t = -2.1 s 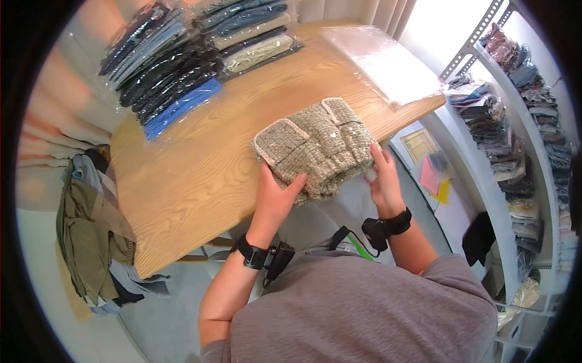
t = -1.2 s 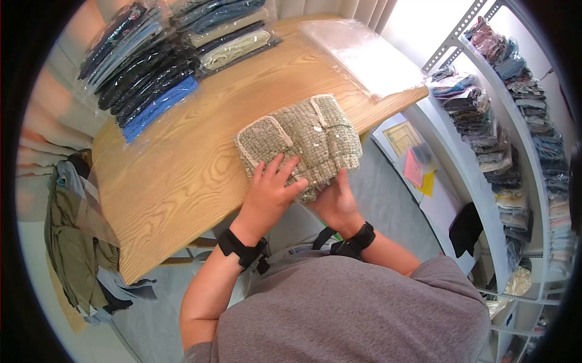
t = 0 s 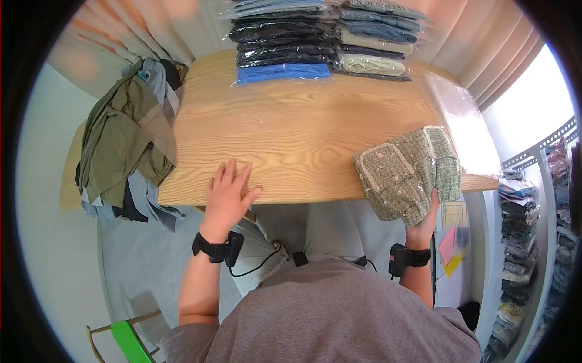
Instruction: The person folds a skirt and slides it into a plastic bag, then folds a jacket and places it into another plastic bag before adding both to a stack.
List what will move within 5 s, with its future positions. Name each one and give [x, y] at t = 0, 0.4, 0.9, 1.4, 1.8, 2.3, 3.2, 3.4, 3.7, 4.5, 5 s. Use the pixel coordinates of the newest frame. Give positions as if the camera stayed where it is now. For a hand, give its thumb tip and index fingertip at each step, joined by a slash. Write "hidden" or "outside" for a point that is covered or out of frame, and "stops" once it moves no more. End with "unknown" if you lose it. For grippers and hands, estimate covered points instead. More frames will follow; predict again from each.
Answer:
folded green tweed garment: [409, 172] [395, 166] [310, 193] [290, 193] [280, 170] [277, 160] [237, 171] [230, 168] [213, 152] [243, 155] [209, 138]
clear plastic bag: [232, 138] [232, 138] [233, 136] [224, 135] [222, 130] [215, 144] [215, 147] [212, 146] [201, 139] [228, 143] [227, 149]
left hand: [254, 191]/[245, 167] [262, 194]/[246, 169] [235, 188]/[236, 156] [232, 186]/[219, 153] [228, 195]/[221, 160] [232, 202]/[236, 161] [294, 201]/[280, 184] [292, 205]/[275, 189] [292, 204]/[272, 184] [285, 227]/[275, 202] [257, 222]/[252, 206]
right hand: [435, 191]/[425, 180] [431, 185]/[415, 173] [350, 178]/[332, 176] [316, 160]/[301, 165] [313, 150]/[294, 157] [297, 148]/[287, 147] [260, 164]/[251, 165] [251, 161]/[239, 162] [228, 149]/[227, 143] [265, 158]/[270, 149] [219, 137]/[217, 135]

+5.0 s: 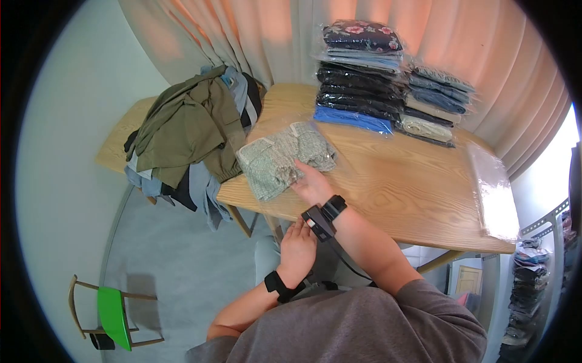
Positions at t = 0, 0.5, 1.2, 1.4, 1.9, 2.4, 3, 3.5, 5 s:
folded green tweed garment: [286, 158] [313, 176] [342, 163] [344, 165] [347, 166] [350, 169] [350, 171] [352, 173] [348, 184]
clear plastic bag: [295, 172] [318, 195] [343, 195] [344, 197] [347, 204] [349, 207] [348, 206] [345, 204] [348, 185]
left hand: [311, 239]/[310, 225] [317, 271]/[320, 259] [329, 277]/[339, 262] [324, 276]/[337, 263] [292, 188]/[291, 207] [291, 192]/[288, 205] [297, 218]/[310, 206] [295, 215]/[306, 205] [281, 186]/[289, 201]
right hand: [296, 160]/[292, 158] [322, 191]/[324, 189] [332, 184]/[341, 176] [342, 186]/[339, 183] [404, 188]/[400, 198] [396, 197]/[397, 213] [392, 227]/[383, 210] [393, 220]/[383, 210] [404, 197]/[394, 210]

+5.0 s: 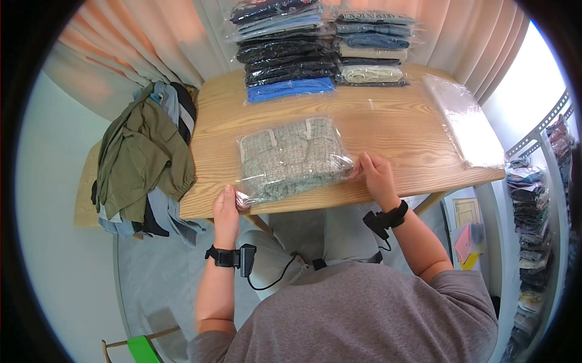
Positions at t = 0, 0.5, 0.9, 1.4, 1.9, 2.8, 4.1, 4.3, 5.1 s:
folded green tweed garment: [294, 160] [295, 161] [294, 161] [285, 161] [285, 161] [285, 161] [286, 161] [286, 162] [267, 140]
clear plastic bag: [295, 161] [295, 161] [294, 161] [285, 161] [285, 161] [285, 161] [286, 163] [286, 163] [267, 136]
left hand: [227, 186]/[240, 198] [235, 185]/[243, 197] [232, 184]/[242, 199] [245, 170]/[240, 161] [285, 176]/[285, 156] [272, 175]/[272, 157] [256, 217]/[252, 181] [252, 215]/[250, 182] [201, 131]/[212, 133]
right hand: [360, 154]/[354, 171] [359, 155]/[356, 167] [289, 185]/[286, 164] [305, 162]/[301, 146] [298, 168]/[293, 152] [307, 168]/[299, 150] [342, 186]/[325, 162] [344, 184]/[327, 159] [315, 137]/[304, 112]

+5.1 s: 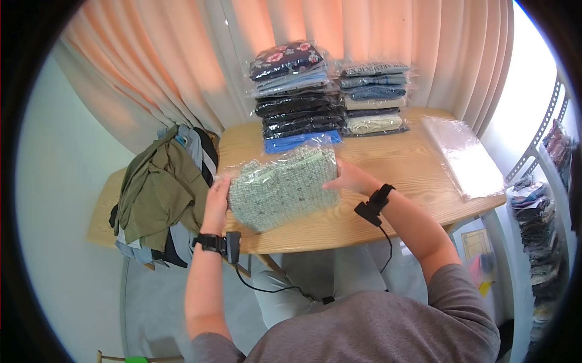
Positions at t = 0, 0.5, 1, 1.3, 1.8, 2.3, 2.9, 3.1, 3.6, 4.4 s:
folded green tweed garment: [283, 188] [297, 196] [313, 218] [312, 218] [311, 219] [309, 213] [316, 216] [331, 218] [367, 229] [366, 231]
clear plastic bag: [283, 185] [297, 194] [313, 218] [312, 218] [311, 219] [309, 213] [316, 216] [331, 218] [367, 229] [366, 231]
left hand: [226, 177]/[236, 180] [257, 209]/[257, 197] [247, 202]/[244, 198] [259, 198]/[263, 191] [260, 193]/[260, 195] [251, 186]/[254, 192] [277, 222]/[278, 224] [297, 230]/[298, 230] [334, 240]/[337, 254] [305, 224]/[301, 224]
right hand: [323, 186]/[314, 165] [339, 185]/[335, 176] [360, 180]/[360, 179] [353, 177]/[347, 171] [351, 177]/[350, 179] [356, 167]/[351, 174] [359, 203]/[362, 205] [384, 238]/[388, 241] [396, 242]/[378, 235] [386, 241]/[376, 235]

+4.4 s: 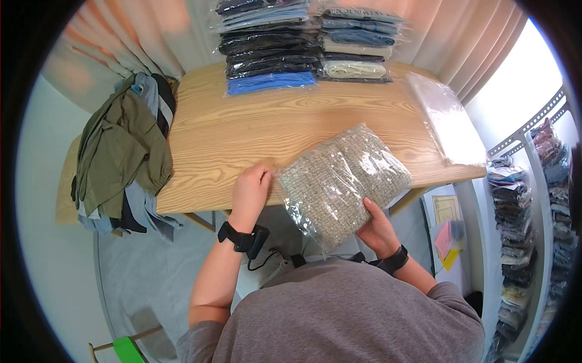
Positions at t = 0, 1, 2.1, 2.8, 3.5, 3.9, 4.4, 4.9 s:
folded green tweed garment: [344, 185] [332, 171] [365, 8] stops
clear plastic bag: [344, 186] [332, 172] [365, 7] stops
olive green jacket: [116, 152] [116, 152] [116, 152] [116, 152] [116, 152] [112, 153] [107, 155] [187, 182]
left hand: [271, 174]/[267, 174] [299, 183]/[300, 174] [248, 167]/[245, 170] [250, 169]/[246, 172] [245, 168]/[244, 169] [142, 169]/[135, 167] [129, 148]/[127, 142] [310, 184]/[315, 178]
right hand: [366, 199]/[354, 190] [365, 179]/[351, 170] [371, 0]/[368, 4] [362, 3]/[360, 6] [314, 125]/[317, 128] [334, 146]/[336, 154] [332, 145]/[332, 148] [319, 155]/[300, 157]

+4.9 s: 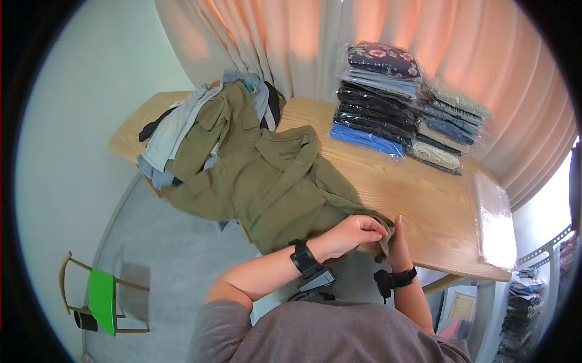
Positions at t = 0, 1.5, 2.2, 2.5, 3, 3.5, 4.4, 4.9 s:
olive green jacket: [277, 191] [290, 298] [294, 196] [296, 201] [350, 237] [264, 254] [418, 218] [405, 213]
left hand: [381, 236]/[386, 233] [265, 243]/[278, 243] [306, 118]/[333, 113] [306, 120]/[331, 112] [264, 219]/[266, 210] [164, 141]/[184, 132] [443, 165]/[453, 155] [364, 219]/[368, 197]
right hand: [391, 217]/[375, 213] [349, 261]/[338, 213] [328, 276]/[342, 232] [335, 241]/[330, 222] [439, 258]/[450, 239] [423, 311]/[428, 296] [469, 255]/[467, 256] [463, 251]/[461, 253]

